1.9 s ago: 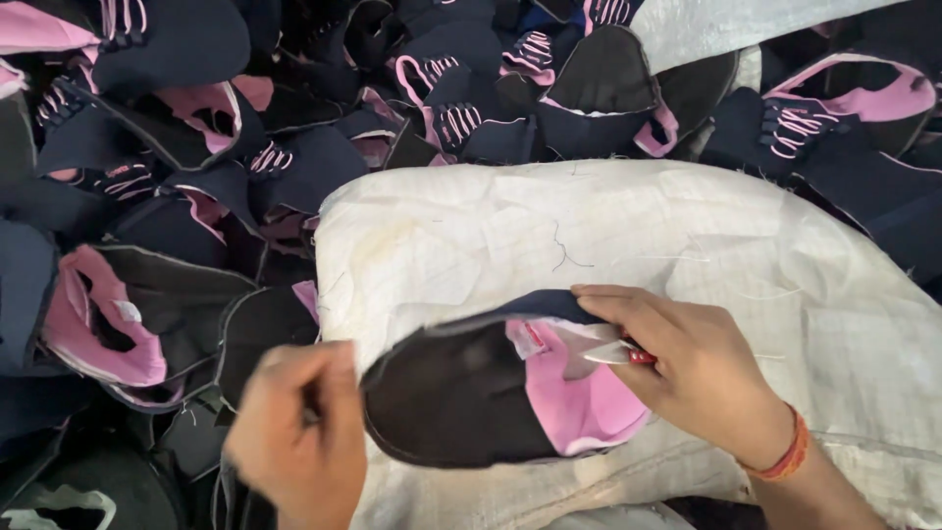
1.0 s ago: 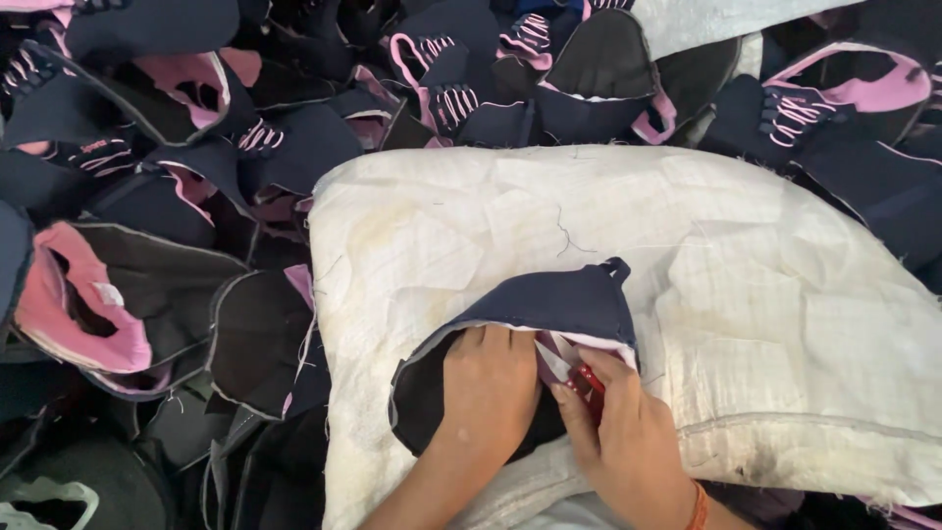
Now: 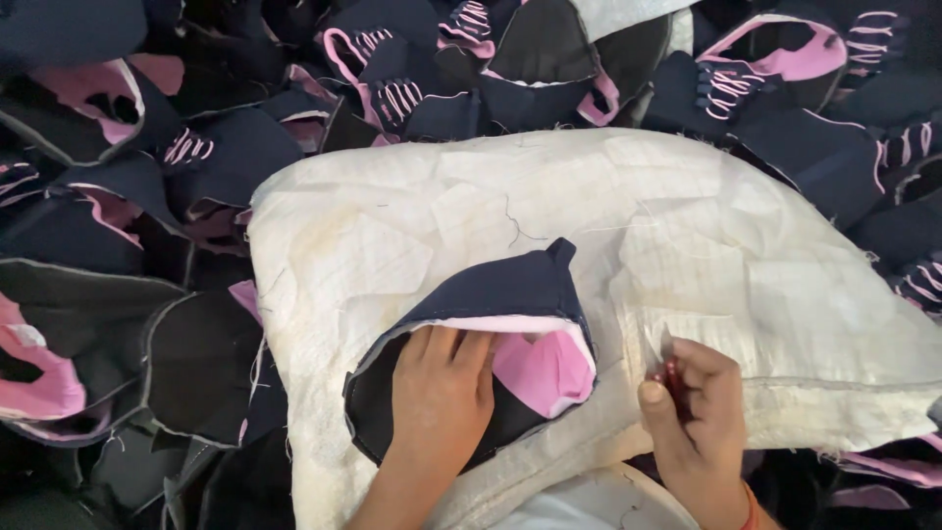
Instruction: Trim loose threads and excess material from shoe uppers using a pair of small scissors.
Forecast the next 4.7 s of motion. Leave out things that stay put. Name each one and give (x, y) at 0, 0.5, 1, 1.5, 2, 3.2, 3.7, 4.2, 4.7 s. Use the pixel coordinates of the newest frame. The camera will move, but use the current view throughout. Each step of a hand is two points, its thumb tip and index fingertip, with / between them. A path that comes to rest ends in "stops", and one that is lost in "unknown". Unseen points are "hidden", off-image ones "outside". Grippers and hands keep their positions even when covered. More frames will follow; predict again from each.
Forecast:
navy shoe upper with pink lining: (478, 350) (474, 353) (431, 357) (433, 362) (449, 318) (443, 329) (436, 333) (426, 326) (426, 326)
small red-handled thread scissors: (665, 365) (611, 354) (594, 317) (591, 323) (607, 330) (545, 387) (554, 392) (549, 391) (626, 299)
left hand: (482, 361)/(490, 317) (571, 422)/(562, 382) (469, 417)/(463, 421) (505, 432)/(486, 434) (492, 400)/(475, 392) (431, 396)/(423, 389) (442, 438)/(430, 439) (484, 473)/(468, 488) (198, 310)/(150, 301)
right hand: (644, 390)/(676, 354) (609, 359)/(607, 326) (539, 364)/(549, 288) (531, 375)/(546, 273) (526, 374)/(576, 273) (535, 411)/(556, 357) (545, 410)/(560, 371) (534, 408)/(554, 377) (583, 300)/(619, 263)

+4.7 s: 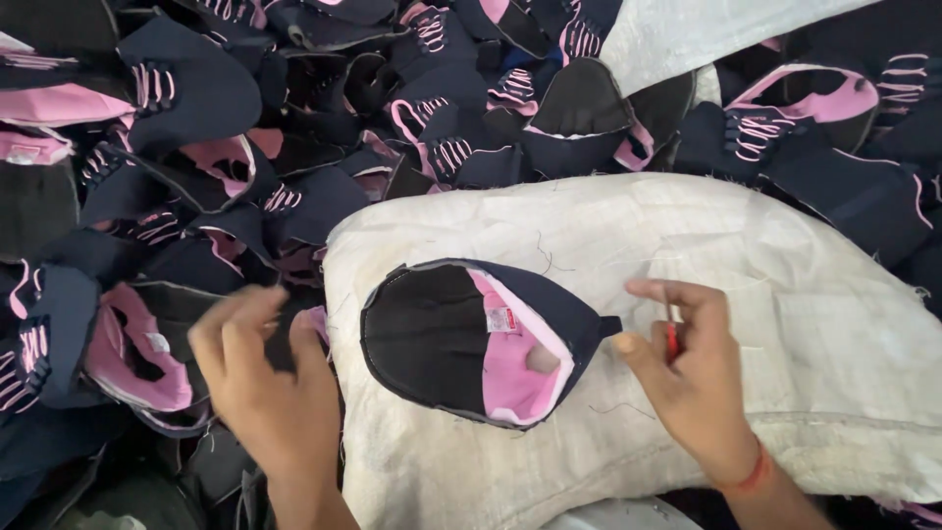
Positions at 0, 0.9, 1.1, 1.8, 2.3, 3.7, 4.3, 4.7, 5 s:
navy shoe upper with pink lining: (483, 342) (467, 353) (512, 326) (470, 305) (459, 340) (493, 349) (549, 307) (580, 323) (584, 341)
small red-handled thread scissors: (671, 333) (624, 310) (686, 345) (606, 458) (605, 454) (720, 308) (658, 337) (644, 399) (667, 403)
left hand: (316, 316)/(288, 304) (347, 340)/(347, 331) (274, 337)/(262, 332) (447, 364)/(450, 320) (316, 318)/(310, 310) (435, 364)/(455, 330) (592, 438)/(602, 418) (557, 350)/(494, 242) (560, 351)/(534, 244)
right hand: (629, 331)/(664, 300) (609, 332)/(588, 315) (635, 366)/(620, 330) (604, 452)/(560, 417) (621, 454)/(567, 422) (669, 311)/(674, 295) (616, 336)/(617, 349) (594, 399)/(608, 388) (617, 406)/(626, 402)

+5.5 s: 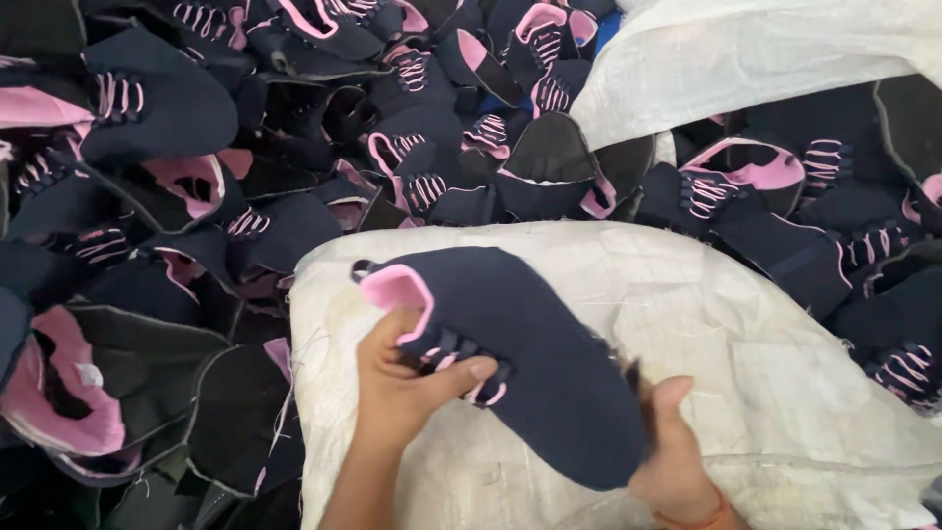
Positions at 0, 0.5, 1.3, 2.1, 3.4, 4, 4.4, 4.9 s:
navy shoe upper with pink lining: (512, 361) (487, 366) (481, 367) (493, 384) (500, 375) (449, 376) (449, 377) (459, 363)
small red-handled thread scissors: (639, 390) (623, 440) (611, 427) (604, 436) (639, 384) (600, 404) (587, 444) (617, 391)
left hand: (486, 370)/(461, 336) (464, 386)/(438, 362) (473, 404)/(436, 386) (480, 417)/(439, 397) (474, 443)/(408, 412) (429, 418)/(385, 396) (438, 426)/(389, 406) (454, 423)/(414, 399)
right hand: (670, 373)/(586, 355) (633, 406)/(592, 424) (622, 421)/(598, 431) (618, 440)/(588, 457) (591, 398)/(600, 395) (628, 375)/(576, 371) (589, 409)/(554, 431) (574, 404)/(583, 390)

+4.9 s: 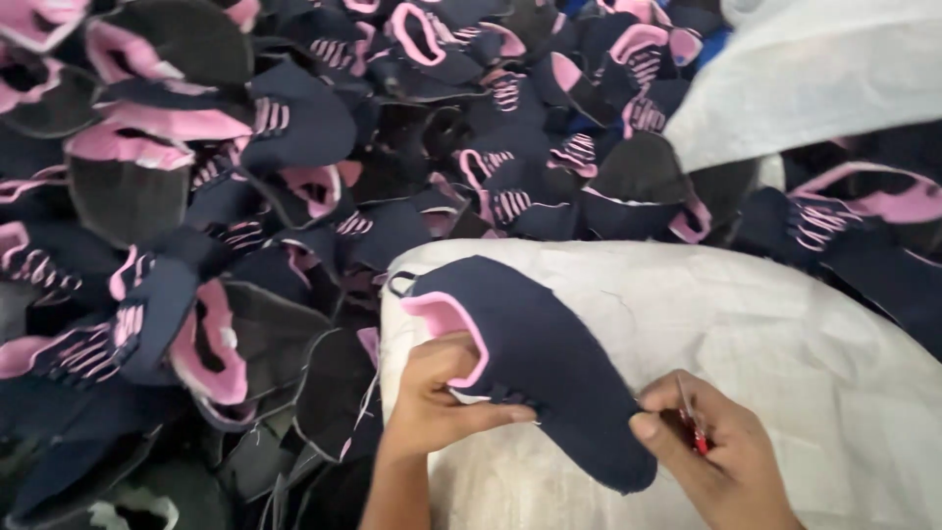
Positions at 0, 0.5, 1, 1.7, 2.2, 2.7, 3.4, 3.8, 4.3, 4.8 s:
navy shoe upper with pink lining: (530, 365) (484, 257) (637, 337) (603, 313) (690, 312) (617, 401) (621, 402) (600, 403) stops
small red-handled thread scissors: (692, 421) (771, 383) (735, 393) (768, 384) (881, 380) outside (725, 420) (760, 483) (662, 433) (660, 428)
left hand: (519, 419)/(485, 389) (417, 332)/(399, 314) (576, 374)/(561, 332) (564, 361)/(543, 326) (567, 378)/(568, 345) (549, 383)/(540, 341) (579, 410)/(590, 377) (603, 402)/(613, 374) (621, 405)/(618, 397) (623, 410)/(608, 406)
right hand: (642, 426)/(654, 413) (698, 372)/(698, 353) (685, 378)/(679, 358) (726, 386)/(697, 355) (799, 356)/(809, 347) outside/(607, 498) (683, 406)/(710, 395) (705, 460)/(727, 433) (649, 448)/(678, 418) (653, 450)/(679, 421)

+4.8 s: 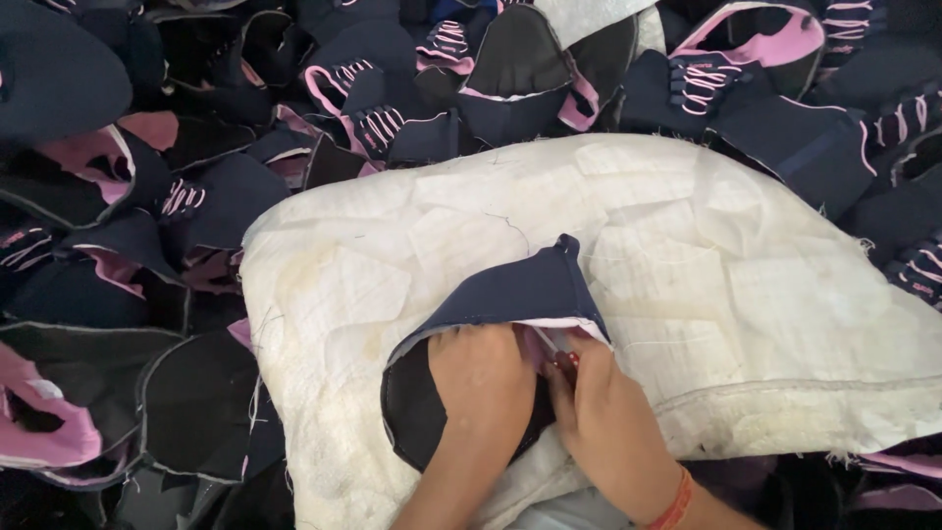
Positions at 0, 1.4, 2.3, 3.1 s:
right hand: (554, 377)/(575, 342) (553, 360)/(571, 336) (560, 357)/(581, 329) (558, 375)/(575, 341)

